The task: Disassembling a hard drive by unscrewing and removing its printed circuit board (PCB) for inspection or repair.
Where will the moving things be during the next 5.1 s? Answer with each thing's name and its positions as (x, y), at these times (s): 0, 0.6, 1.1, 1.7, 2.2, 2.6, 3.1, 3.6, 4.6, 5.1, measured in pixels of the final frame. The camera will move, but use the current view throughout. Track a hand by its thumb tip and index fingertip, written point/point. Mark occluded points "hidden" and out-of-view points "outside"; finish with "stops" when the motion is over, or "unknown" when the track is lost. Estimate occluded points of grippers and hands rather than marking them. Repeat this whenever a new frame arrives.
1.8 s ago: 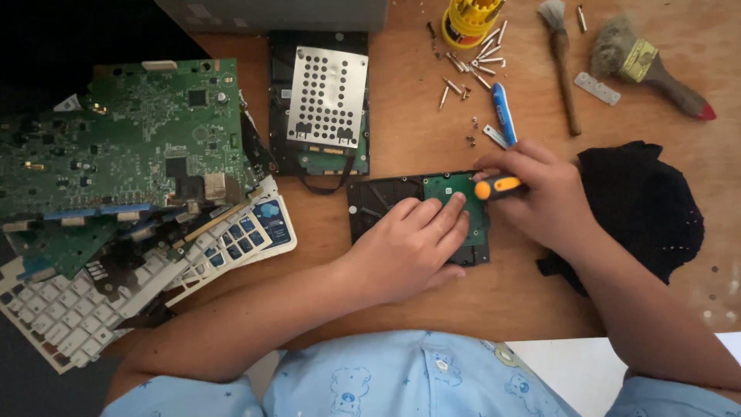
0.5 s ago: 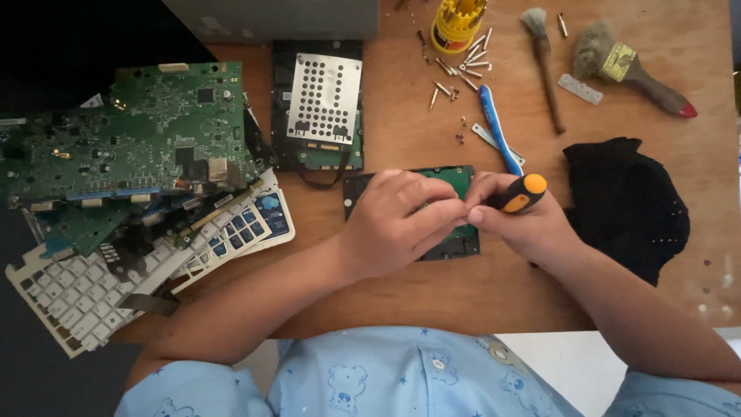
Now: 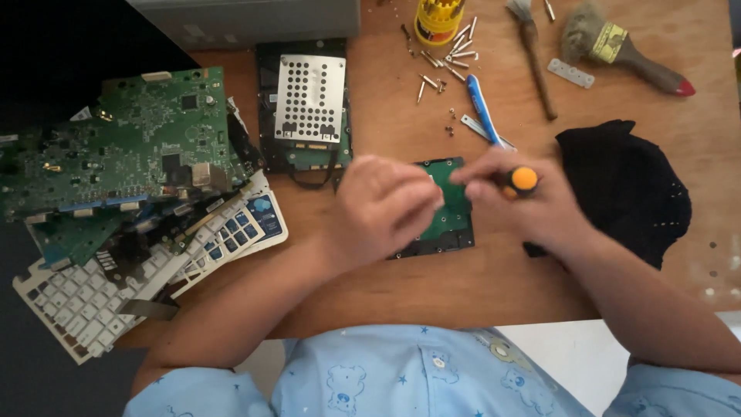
orange and black screwdriver: (518, 183) (492, 174) (507, 157) (519, 142) (556, 135) (543, 147) (539, 152) (535, 157) (529, 162) (524, 165)
left hand: (437, 193)/(436, 193) (411, 169)/(409, 165) (419, 169)/(416, 162) (447, 162)/(442, 160) (447, 159)/(449, 158) (449, 159)/(452, 155) (450, 161)/(452, 156) (446, 152)/(456, 149) (448, 154)/(445, 143) (448, 155)/(445, 144)
right hand: (463, 187)/(459, 178) (487, 185)/(470, 162) (491, 170)/(482, 149) (491, 147)/(491, 134) (515, 132)/(496, 136) (498, 141)/(500, 147) (494, 148)/(495, 149) (492, 154)/(493, 153) (486, 156)/(489, 150) (482, 162)/(485, 155)

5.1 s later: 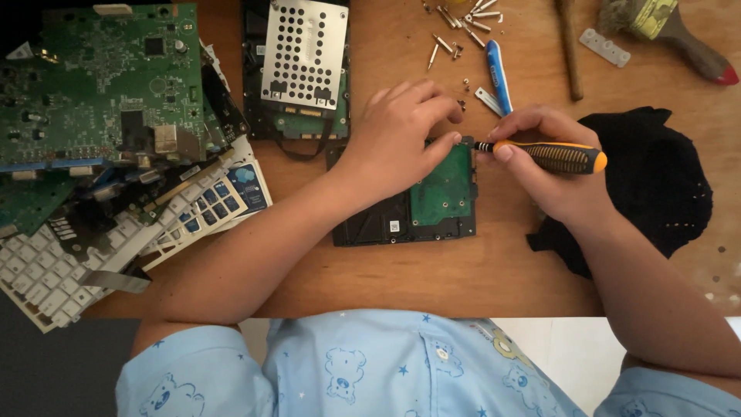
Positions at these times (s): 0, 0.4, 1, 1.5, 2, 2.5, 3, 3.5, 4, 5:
orange and black screwdriver: (542, 155) (565, 130) (536, 117) (522, 127) (519, 131) (515, 133) (511, 128) (500, 125) (498, 123) (499, 140)
left hand: (456, 136)/(454, 122) (456, 135)/(452, 124) (446, 144)/(446, 132) (439, 142)/(440, 138) (436, 139)/(439, 137) (439, 142)/(448, 137) (445, 136)/(474, 123) (468, 147)/(477, 128) (484, 138)/(493, 115) (485, 161)/(492, 126)
right hand: (495, 148)/(499, 140) (522, 136)/(527, 108) (497, 120)/(514, 106) (485, 127)/(505, 120) (482, 127)/(501, 124) (466, 129)/(496, 125) (462, 128)/(491, 129) (501, 146)/(521, 80) (506, 148)/(509, 70) (457, 154)/(534, 143)

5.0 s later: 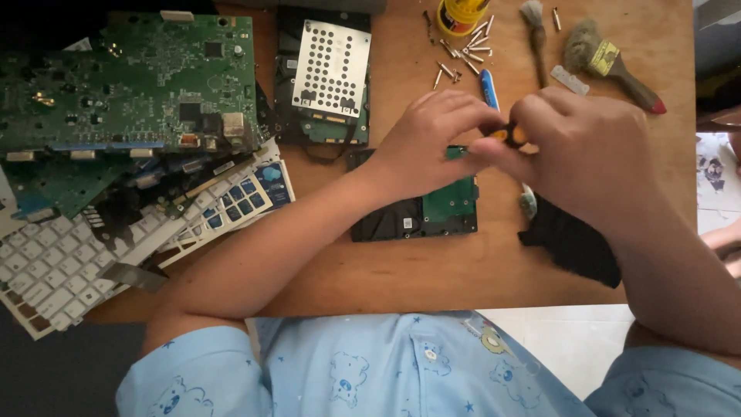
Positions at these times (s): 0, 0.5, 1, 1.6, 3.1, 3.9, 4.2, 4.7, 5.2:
orange and black screwdriver: (509, 136) (517, 124) (512, 128) (506, 130) (508, 122) (569, 91) (575, 58) (575, 59) (580, 62)
left hand: (498, 153)/(503, 124) (496, 146)/(506, 114) (485, 137)/(505, 115) (486, 142)/(506, 112) (449, 170)/(463, 132) (460, 149)/(457, 148) (462, 145)/(455, 145) (444, 111)/(459, 112) (463, 96)/(468, 99)
right hand: (475, 147)/(536, 139) (496, 132)/(549, 128) (505, 137)/(518, 122) (511, 139)/(500, 116) (487, 113)/(527, 113) (558, 78)/(595, 67) (595, 36)/(603, 38) (602, 28)/(602, 39) (607, 34)/(603, 39)

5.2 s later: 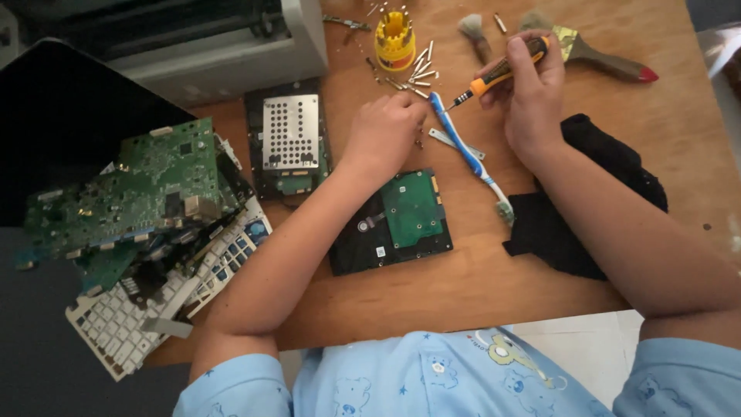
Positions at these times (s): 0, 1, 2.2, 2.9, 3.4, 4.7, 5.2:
orange and black screwdriver: (500, 73) (488, 77) (412, 158) (408, 182) (404, 200) (394, 155) (392, 157)
left hand: (409, 128)/(411, 130) (365, 183)/(364, 179) (357, 180)/(363, 176) (342, 181)/(352, 176) (341, 187)/(351, 179) (364, 279)/(349, 198) (365, 281)/(356, 208)
right hand: (514, 41)/(517, 46) (495, 50)/(499, 53) (411, 164)/(418, 139) (407, 196)/(416, 166) (401, 219)/(407, 192) (399, 172)/(393, 152) (402, 172)/(395, 152)

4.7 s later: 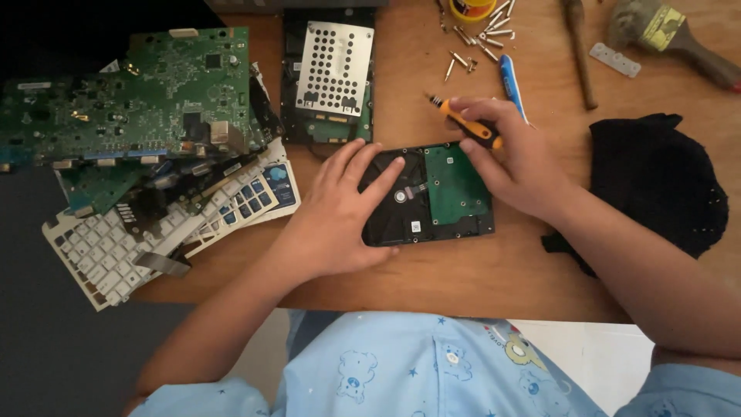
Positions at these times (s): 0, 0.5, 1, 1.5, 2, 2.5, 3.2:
black hard drive with green circuit board: (424, 193) (436, 197) (459, 182) (482, 161) (453, 260) (463, 212) (463, 119)
orange and black screwdriver: (468, 122) (470, 123) (488, 120) (520, 97) (520, 206) (506, 142) (481, 34)
left hand: (396, 252)/(400, 161) (407, 257)/(408, 174) (397, 179)/(415, 171) (410, 182)/(416, 190) (394, 309)/(420, 239) (383, 227)/(385, 243) (341, 143)/(412, 157)
right hand: (468, 142)/(468, 118) (477, 142)/(476, 118) (511, 123)/(508, 93) (553, 80)/(558, 66) (552, 226)/(564, 196) (537, 109)/(546, 100) (592, 69)/(596, 72)

